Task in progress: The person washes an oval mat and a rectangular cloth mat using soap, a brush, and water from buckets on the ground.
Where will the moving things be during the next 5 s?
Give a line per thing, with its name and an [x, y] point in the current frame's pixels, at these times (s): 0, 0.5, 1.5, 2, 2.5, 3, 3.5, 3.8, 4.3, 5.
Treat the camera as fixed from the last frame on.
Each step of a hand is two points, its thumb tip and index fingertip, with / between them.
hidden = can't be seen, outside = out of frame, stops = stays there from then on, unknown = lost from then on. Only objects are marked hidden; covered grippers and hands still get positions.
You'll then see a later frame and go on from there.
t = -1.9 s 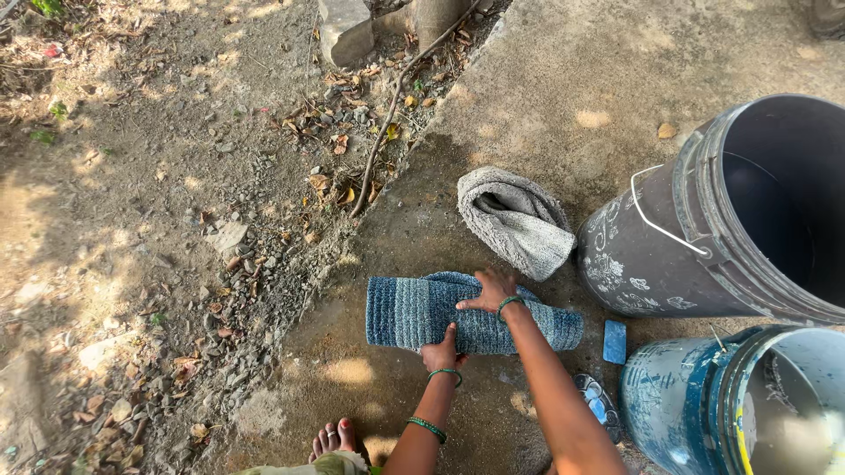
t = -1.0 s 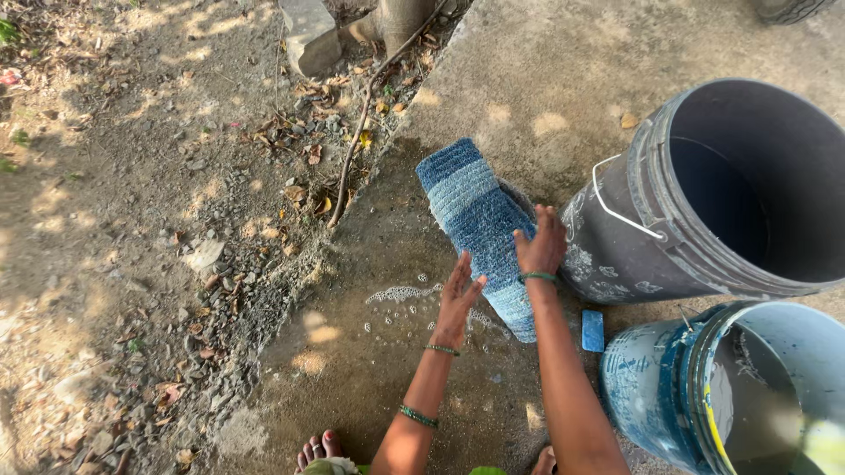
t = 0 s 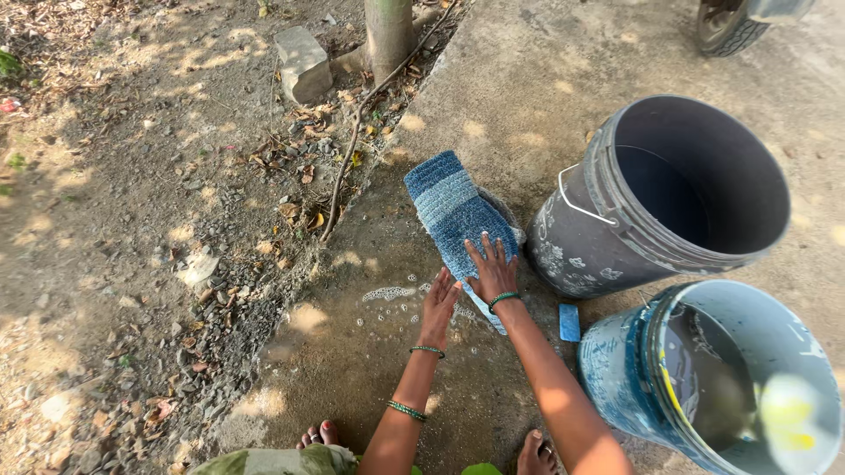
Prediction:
grey-brown rectangular cloth mat: hidden hidden hidden hidden [674, 311] [655, 303] hidden hidden hidden [670, 336]
left hand: [459, 285]/[444, 270] [502, 281]/[485, 256] [656, 324]/[641, 283] [696, 329]/[711, 305] [666, 349]/[677, 309] [680, 348]/[691, 309] [675, 351]/[685, 316] [676, 352]/[685, 319] [673, 362]/[679, 324] [666, 365]/[679, 333]
right hand: [468, 280]/[468, 242] [522, 281]/[515, 235] [669, 339]/[694, 294] [720, 338]/[756, 302] [678, 336]/[691, 306] [655, 315]/[652, 292] [650, 343]/[653, 338] [665, 362]/[663, 361] [632, 350]/[634, 337] [660, 364]/[661, 353]

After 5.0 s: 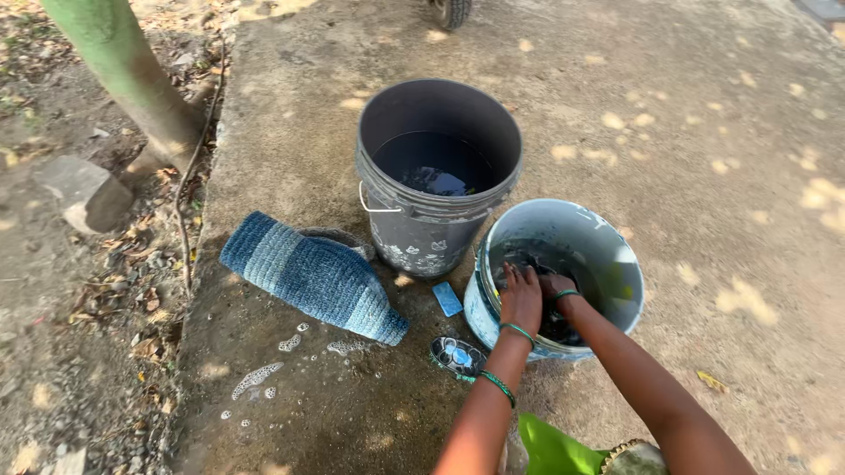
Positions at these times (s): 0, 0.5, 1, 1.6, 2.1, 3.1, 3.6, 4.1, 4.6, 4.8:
grey-brown rectangular cloth mat: [528, 269] [550, 290] [550, 287] [554, 263] [536, 280] [471, 294] [482, 309] [452, 315] stops
left hand: [528, 297]/[525, 266] [527, 300]/[526, 266] [523, 307]/[519, 256] [556, 297]/[517, 224] [529, 289]/[518, 252] [438, 315]/[398, 248] [457, 323]/[501, 286] [509, 348]/[524, 267] [533, 322]/[516, 267] [526, 304]/[512, 276]
right hand: [532, 296]/[531, 286] [559, 300]/[555, 283] [563, 274]/[553, 259] [588, 223]/[559, 203] [562, 255]/[518, 239] [513, 286]/[512, 251] [502, 288]/[513, 252] [520, 282]/[519, 274] [546, 278]/[536, 275] [555, 307]/[543, 283]

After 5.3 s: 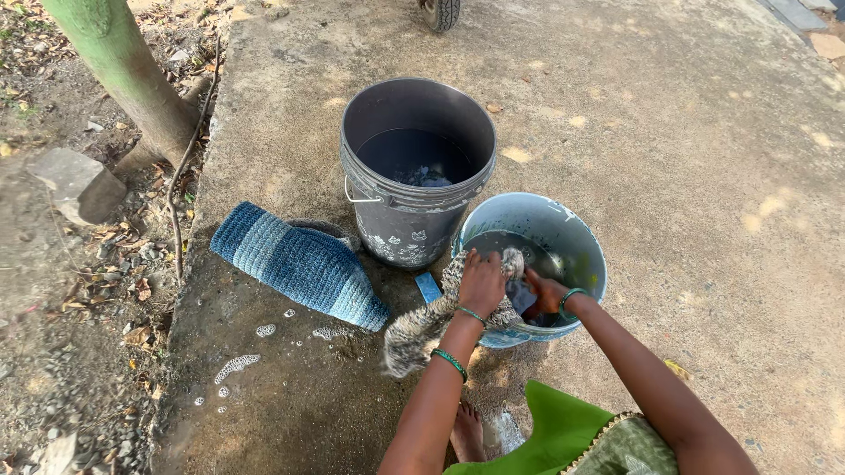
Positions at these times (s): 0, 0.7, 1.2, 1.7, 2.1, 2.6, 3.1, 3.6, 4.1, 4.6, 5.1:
grey-brown rectangular cloth mat: [444, 309] [468, 309] [475, 306] [463, 313] [475, 298] [478, 301] [470, 297] [465, 300] [471, 300] stops
left hand: [505, 274]/[494, 262] [495, 258]/[480, 249] [490, 259]/[471, 238] [467, 250]/[451, 254] [502, 262]/[492, 236] [521, 293]/[490, 250] [499, 290]/[494, 261] [484, 271]/[495, 255] [482, 282]/[496, 262] [486, 283]/[494, 258] [485, 283]/[491, 255]
right hand: [522, 320]/[523, 263] [511, 297]/[494, 290] [517, 290]/[514, 271] [494, 309]/[484, 303] [458, 325]/[441, 315] [454, 341]/[448, 330] [469, 338]/[465, 330] [485, 271]/[494, 269] [514, 248]/[517, 257] [512, 245]/[513, 247] [510, 239]/[518, 254]

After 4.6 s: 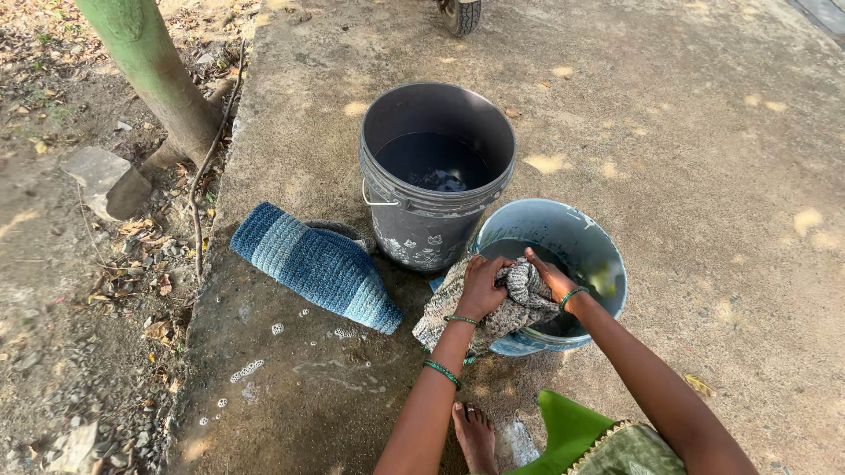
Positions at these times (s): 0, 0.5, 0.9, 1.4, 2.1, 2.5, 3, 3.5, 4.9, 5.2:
grey-brown rectangular cloth mat: [488, 307] [486, 308] [486, 309] [470, 330] [463, 339] [463, 341] [461, 347] [443, 337] [354, 376] [358, 373]
left hand: [501, 289]/[510, 264] [501, 289]/[507, 261] [500, 297]/[498, 260] [477, 318]/[471, 250] [454, 322]/[457, 278] [448, 333]/[448, 290] [448, 343]/[445, 302] [433, 328]/[418, 269] [320, 358]/[305, 340] [340, 361]/[314, 334]
right hand: [529, 252]/[530, 254] [527, 245]/[535, 261] [526, 242]/[538, 257] [469, 295]/[478, 282] [473, 350]/[479, 266] [485, 379]/[470, 304] [506, 339]/[468, 309] [489, 301]/[449, 291] [368, 314]/[359, 308] [369, 308]/[371, 303]

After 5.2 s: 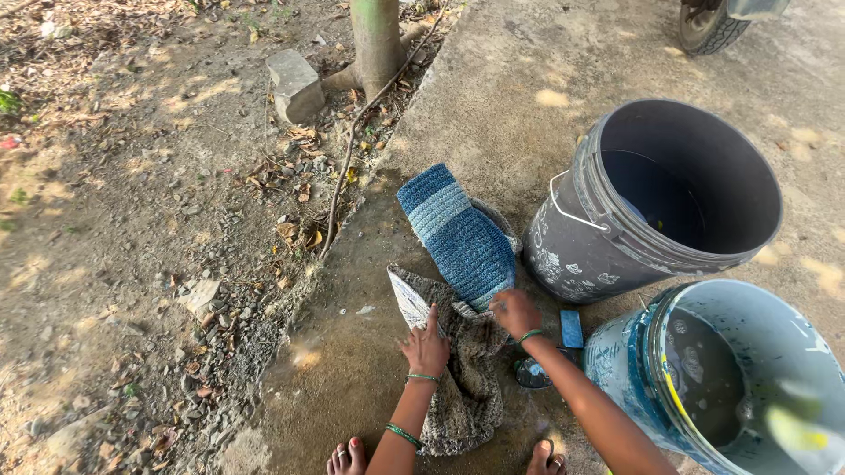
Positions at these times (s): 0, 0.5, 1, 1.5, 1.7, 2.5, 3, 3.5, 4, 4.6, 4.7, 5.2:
blue striped oval mat: [459, 236] [463, 239] [462, 238] [456, 232] [458, 220] [483, 212] stops
grey-brown rectangular cloth mat: [457, 360] [462, 354] [456, 340] [456, 340] [456, 340] [456, 340] [450, 351] [451, 343] [451, 346] [449, 345] [447, 345] [445, 357]
left hand: [446, 342]/[431, 305] [452, 340]/[442, 303] [460, 257]/[424, 239] [449, 247]/[428, 244] [450, 233]/[429, 229] [457, 273]/[447, 267] [440, 306]/[437, 290] [442, 362]/[436, 337] [427, 371]/[436, 344] [447, 392]/[443, 368] [450, 395]/[447, 370] [446, 413]/[454, 391]
right hand: [491, 304]/[494, 299] [481, 281]/[524, 254] [474, 272]/[520, 248] [475, 267]/[512, 253] [481, 246]/[514, 234] [493, 267]/[485, 240] [441, 308]/[447, 281] [451, 338]/[460, 334] [464, 378]/[463, 345] [461, 386]/[461, 348] [464, 390]/[461, 351] [488, 397]/[484, 374]

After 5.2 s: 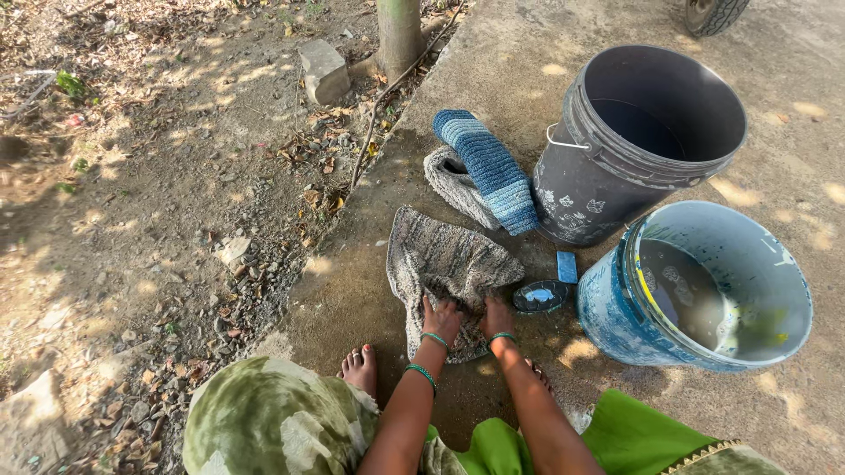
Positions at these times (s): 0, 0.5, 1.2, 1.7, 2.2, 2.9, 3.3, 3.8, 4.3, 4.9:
grey-brown rectangular cloth mat: [449, 277] [449, 291] [453, 297] [451, 314] [455, 309] [461, 253] [463, 219] stops
black and blue scrub brush: [539, 297] [539, 297] [539, 297] [539, 297] [539, 297] [539, 297] [539, 297] [539, 297] [544, 292] [561, 321]
left hand: [450, 331]/[457, 314] [448, 345]/[447, 338] [440, 297]/[447, 290] [446, 285]/[451, 274] [448, 263]/[464, 239] [417, 179]/[414, 179] [447, 180]/[448, 164] [472, 292]/[464, 258] [458, 293]/[460, 283] [445, 288]/[447, 279]
right hand: [487, 314]/[485, 295] [478, 323]/[489, 325] [495, 282]/[501, 276] [486, 289]/[509, 260] [491, 268]/[493, 256] [523, 185]/[523, 173] [516, 180]/[516, 161] [497, 253]/[501, 246] [507, 287]/[511, 268] [490, 277]/[498, 295]

